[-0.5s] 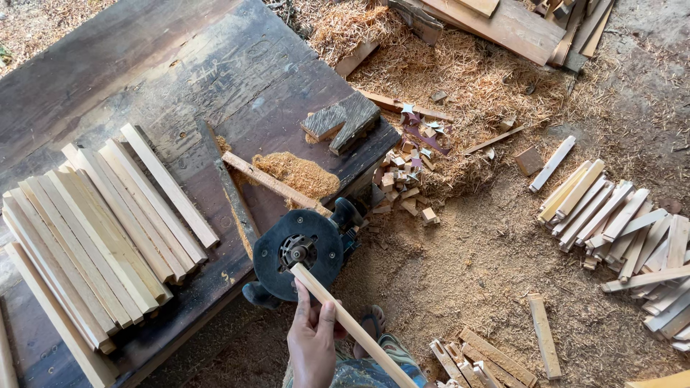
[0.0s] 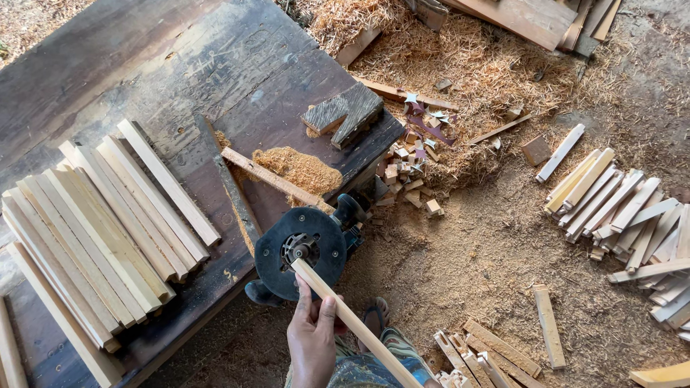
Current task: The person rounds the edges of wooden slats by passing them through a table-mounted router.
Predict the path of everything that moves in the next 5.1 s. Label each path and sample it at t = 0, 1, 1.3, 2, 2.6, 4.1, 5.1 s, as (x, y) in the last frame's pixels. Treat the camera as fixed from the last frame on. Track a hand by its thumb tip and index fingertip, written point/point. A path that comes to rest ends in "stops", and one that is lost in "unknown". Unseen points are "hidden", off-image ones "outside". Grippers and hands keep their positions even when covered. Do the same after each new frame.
long pale wooden slat: (361, 329) (350, 319) (344, 312) (326, 285) (290, 255) (228, 222) (182, 181)
left hand: (329, 297)/(297, 277) (313, 282)/(287, 262) (308, 275)/(280, 257) (289, 247)/(261, 231) (252, 221)/(227, 206) (178, 160)/(181, 159) (136, 124)/(140, 126)
right hand: (408, 382)/(409, 375) (403, 372)/(406, 365) (401, 368)/(403, 363) (385, 339)/(385, 350) (343, 307)/(347, 327) (287, 289)/(305, 285) (236, 242)/(267, 205)

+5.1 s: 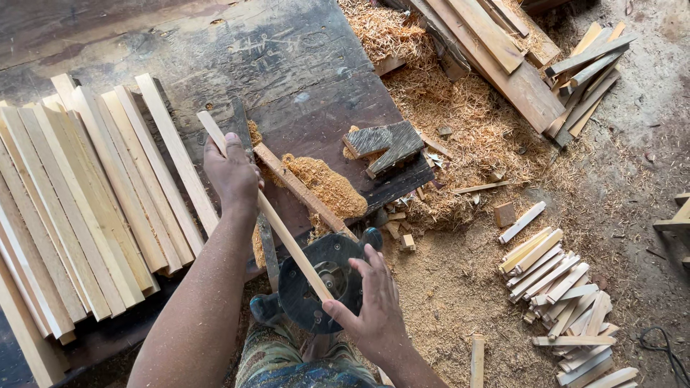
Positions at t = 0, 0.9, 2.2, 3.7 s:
long pale wooden slat: (270, 213) (242, 184) outside outside
left hand: (230, 134)/(223, 131) (139, 133)/(163, 120) outside outside/(364, 352)
right hand: (326, 302)/(355, 261) (344, 252)/(363, 236) outside outside

